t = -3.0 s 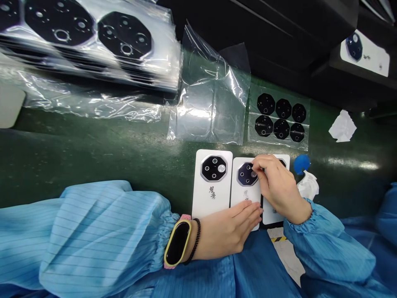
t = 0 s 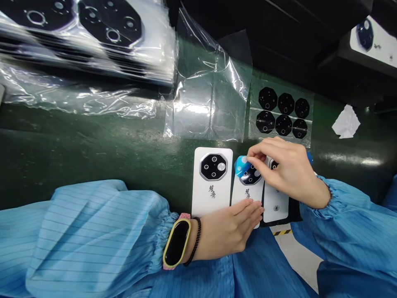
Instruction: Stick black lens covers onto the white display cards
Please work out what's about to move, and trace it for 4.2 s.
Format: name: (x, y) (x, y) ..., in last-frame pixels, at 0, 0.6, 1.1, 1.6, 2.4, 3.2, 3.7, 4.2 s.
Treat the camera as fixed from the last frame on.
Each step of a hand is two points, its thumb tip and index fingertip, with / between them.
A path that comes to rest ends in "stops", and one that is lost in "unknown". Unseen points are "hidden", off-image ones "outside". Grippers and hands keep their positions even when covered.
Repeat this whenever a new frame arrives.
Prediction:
blue protective film: (243, 166) (301, 145) (311, 149) (308, 150) (304, 160) stops
black octagonal lens cover: (300, 128) (300, 128) (300, 128) (300, 128) (303, 128) (311, 130) (363, 159) (338, 167)
left hand: (249, 230)/(260, 215) (252, 229)/(262, 215) (252, 228)/(263, 212) (253, 227)/(264, 212) (262, 231)/(267, 215) (272, 241)/(280, 226) (347, 177)/(341, 173) (345, 167)/(333, 172)
right hand: (247, 155)/(247, 164) (307, 149)/(310, 145) (307, 155)/(306, 154) (306, 156)/(308, 156) (297, 135)/(308, 120) (318, 129)/(319, 123) (387, 146)/(377, 148) (369, 161)/(356, 158)

